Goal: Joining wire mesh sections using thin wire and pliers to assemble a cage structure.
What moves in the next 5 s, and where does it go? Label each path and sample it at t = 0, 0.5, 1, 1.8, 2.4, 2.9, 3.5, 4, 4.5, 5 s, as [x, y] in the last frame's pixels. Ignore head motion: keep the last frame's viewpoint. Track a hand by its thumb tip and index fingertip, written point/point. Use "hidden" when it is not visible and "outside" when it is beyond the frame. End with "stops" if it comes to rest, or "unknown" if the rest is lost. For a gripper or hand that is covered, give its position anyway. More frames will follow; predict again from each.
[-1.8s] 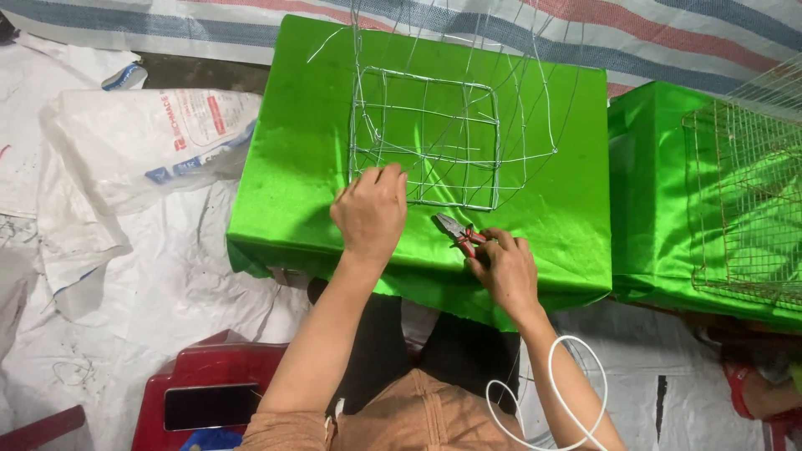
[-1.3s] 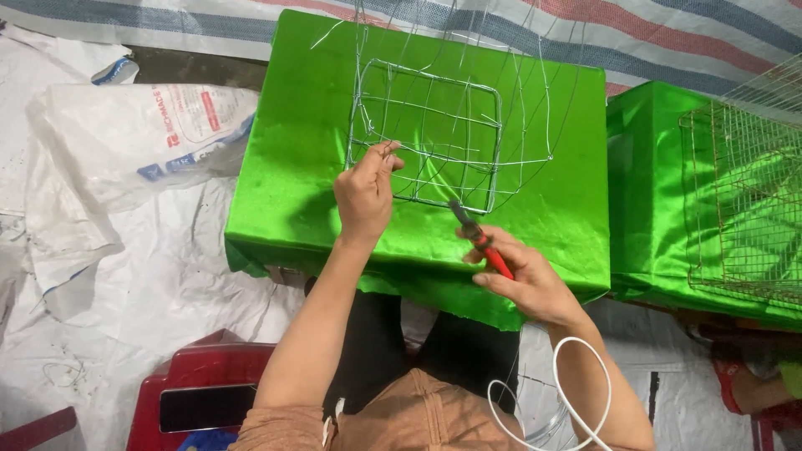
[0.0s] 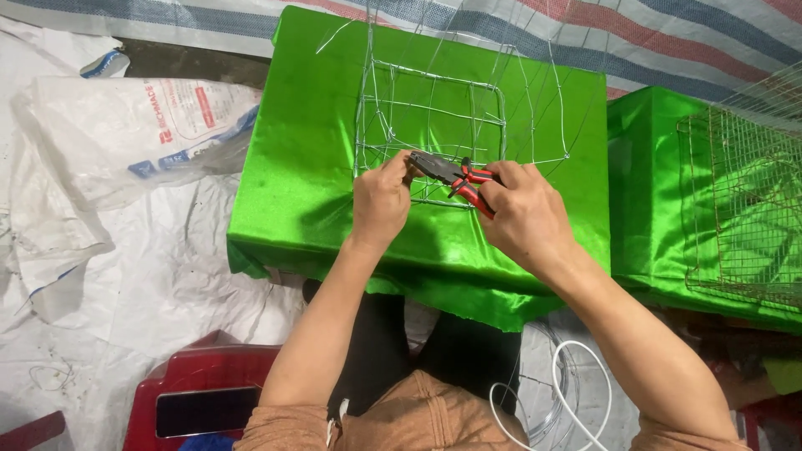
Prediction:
red and black pliers: [459, 179] [471, 221] [490, 244] [460, 233] [468, 233] [465, 237] [491, 241] [484, 231] [517, 216] [492, 197]
silver wire cage frame: [445, 115] [447, 116] [456, 114] [463, 125] [467, 125] [465, 125] [461, 129] stops
left hand: [404, 165]/[420, 163] [417, 164]/[431, 150] [450, 180]/[462, 170] [448, 240]/[466, 177] [440, 245]/[472, 178] [436, 261]/[462, 182] [467, 187]/[478, 175] [466, 189]/[478, 180] [462, 184]/[469, 173] [436, 189]/[450, 186]
right hand: [489, 206]/[488, 200] [467, 273]/[461, 238] [511, 306]/[485, 269] [469, 292]/[448, 250] [468, 289]/[457, 251] [448, 285]/[443, 274] [470, 285]/[476, 245] [474, 272]/[482, 253] [530, 259]/[532, 234] [534, 194]/[524, 197]

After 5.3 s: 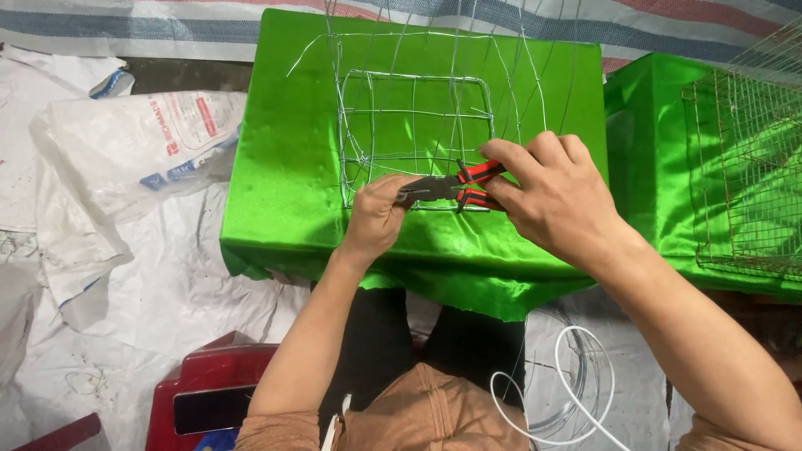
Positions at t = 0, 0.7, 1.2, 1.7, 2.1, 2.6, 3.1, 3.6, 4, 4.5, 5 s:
red and black pliers: [460, 187] [454, 239] [416, 243] [409, 235] [411, 242] [407, 248] [397, 241] [437, 225] [435, 221] [431, 217] [558, 210]
silver wire cage frame: [426, 116] [431, 120] [442, 135] [451, 134] [451, 138] [448, 138] [446, 137] [444, 136] [443, 134] [446, 130] [448, 114]
left hand: [412, 187]/[430, 189] [414, 189]/[428, 178] [409, 169]/[416, 175] [405, 170]/[413, 180] [406, 178]/[410, 187] [390, 153]/[395, 165] [389, 159]/[397, 172] [395, 164]/[406, 167] [401, 161]/[410, 172] [403, 156]/[410, 162] [353, 157]/[346, 138]
right hand: [495, 182]/[499, 184] [462, 289]/[438, 263] [412, 307]/[388, 261] [402, 300]/[383, 267] [388, 293]/[386, 292] [395, 305]/[380, 281] [394, 304]/[372, 272] [447, 259]/[443, 239] [448, 241]/[441, 231] [447, 234]/[446, 235] [537, 238]/[553, 225]

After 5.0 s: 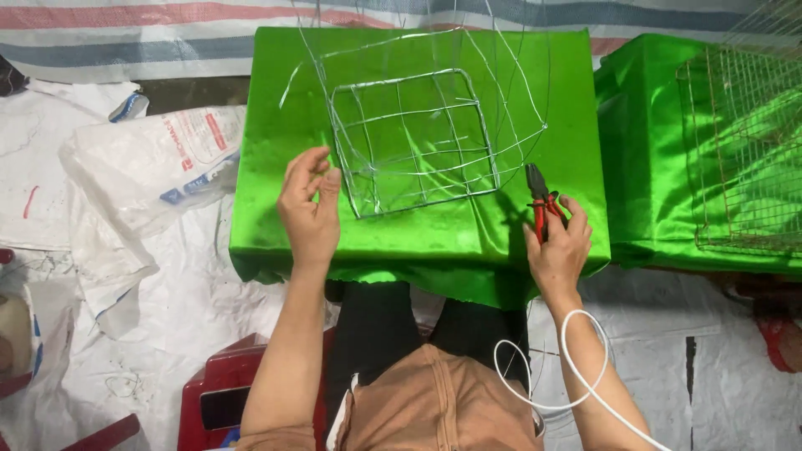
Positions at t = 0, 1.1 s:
red and black pliers: [543, 202] [552, 187]
silver wire cage frame: [421, 120] [406, 95]
left hand: [334, 168]/[329, 150] [337, 156]/[298, 102]
right hand: [528, 229]/[543, 216] [515, 142]/[502, 127]

